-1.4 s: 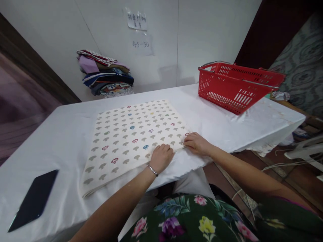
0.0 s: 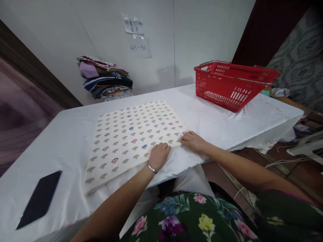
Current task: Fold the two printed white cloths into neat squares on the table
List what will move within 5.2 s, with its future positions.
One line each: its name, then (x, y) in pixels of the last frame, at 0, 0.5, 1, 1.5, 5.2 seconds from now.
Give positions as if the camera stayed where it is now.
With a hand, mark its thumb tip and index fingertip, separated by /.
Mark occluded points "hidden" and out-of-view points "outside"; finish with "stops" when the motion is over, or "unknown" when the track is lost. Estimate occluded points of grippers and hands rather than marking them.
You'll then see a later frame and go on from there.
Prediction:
right hand: (183, 144)/(179, 143) (185, 140)/(180, 140) (186, 137)/(181, 137) (190, 146)/(185, 147) (145, 119)/(146, 114)

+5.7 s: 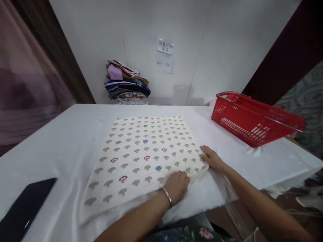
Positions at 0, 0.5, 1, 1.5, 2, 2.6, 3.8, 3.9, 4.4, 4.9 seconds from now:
white mushroom-print cloth: (147, 152) (149, 152) (149, 151) (151, 152) (151, 153) (151, 152) (151, 153) (151, 153) (151, 152) (158, 151)
left hand: (185, 184)/(186, 183) (185, 182)/(187, 181) (185, 183)/(186, 181) (184, 178)/(186, 174) (187, 180)/(188, 175) (196, 175)/(193, 175) (199, 177)/(197, 178) (200, 179)/(197, 178) (198, 176)/(195, 175) (184, 182)/(184, 179)
right hand: (200, 155)/(200, 147) (216, 161)/(211, 157) (210, 158)/(204, 152) (208, 167)/(202, 160) (206, 169)/(202, 167) (207, 173)/(203, 168) (207, 176)/(204, 175) (206, 176)/(204, 175) (204, 176)/(199, 170) (204, 178)/(200, 174)

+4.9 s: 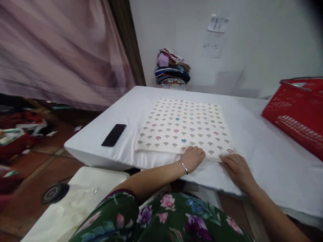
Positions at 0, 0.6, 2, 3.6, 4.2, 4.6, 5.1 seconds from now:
white mushroom-print cloth: (185, 126) (189, 128) (184, 129) (179, 125) (179, 126) (177, 131) (183, 115)
left hand: (202, 157)/(202, 156) (146, 151)/(153, 142) (130, 149)/(131, 152) (131, 146)/(134, 142) (132, 147)/(136, 145) (121, 146)/(128, 139) (147, 92)/(146, 95)
right hand: (224, 163)/(220, 159) (224, 167)/(222, 161) (224, 168)/(220, 162) (230, 161)/(226, 154) (234, 162)/(227, 155) (247, 170)/(241, 166) (229, 107)/(227, 110)

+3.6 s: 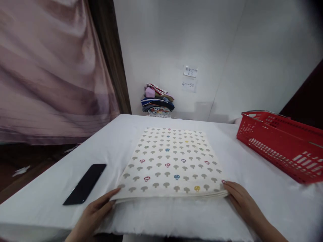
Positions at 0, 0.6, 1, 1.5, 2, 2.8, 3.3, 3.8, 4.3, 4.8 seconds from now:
white mushroom-print cloth: (173, 159) (173, 160) (173, 168) (177, 148) (175, 150) (175, 152) (176, 151) (176, 150) (176, 149) (176, 152)
left hand: (116, 199)/(119, 190) (117, 199)/(122, 193) (104, 205)/(114, 191) (138, 126)/(137, 129) (145, 130)/(144, 134) (145, 132)/(144, 135) (157, 132)/(156, 130) (169, 138)/(171, 134) (169, 137)/(170, 136) (170, 135)/(170, 135)
right hand: (230, 195)/(224, 186) (234, 195)/(224, 186) (250, 206)/(242, 200) (216, 138)/(214, 139) (204, 136)/(202, 136) (201, 136)/(201, 137) (201, 137)/(200, 137) (204, 136)/(203, 134) (206, 137)/(204, 134) (201, 136)/(201, 135)

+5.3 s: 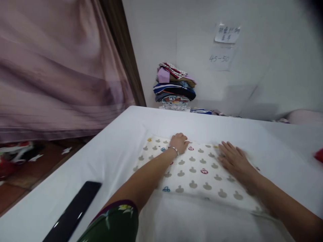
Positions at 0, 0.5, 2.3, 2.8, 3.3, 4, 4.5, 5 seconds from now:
white mushroom-print cloth: (197, 169) (197, 171) (214, 212) (205, 211) (207, 212) (209, 227) (208, 227) (207, 224)
left hand: (188, 142)/(186, 140) (171, 139)/(170, 133) (149, 205)/(144, 199) unknown

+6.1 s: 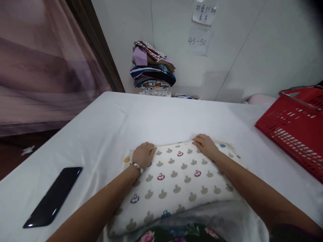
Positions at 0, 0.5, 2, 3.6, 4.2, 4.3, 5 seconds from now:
white mushroom-print cloth: (177, 175) (177, 176) (180, 178) (182, 181) (189, 189) (190, 189) (192, 189)
left hand: (155, 148)/(154, 149) (166, 167)/(163, 151) (162, 191)/(160, 167) (130, 180)/(127, 183) (126, 178)/(139, 183) (127, 178)/(138, 180) (136, 171)/(141, 170)
right hand: (194, 142)/(192, 141) (181, 165)/(179, 149) (223, 169)/(223, 156) (169, 198)/(170, 171) (147, 193)/(146, 172) (142, 187)/(141, 171) (138, 170)/(139, 168)

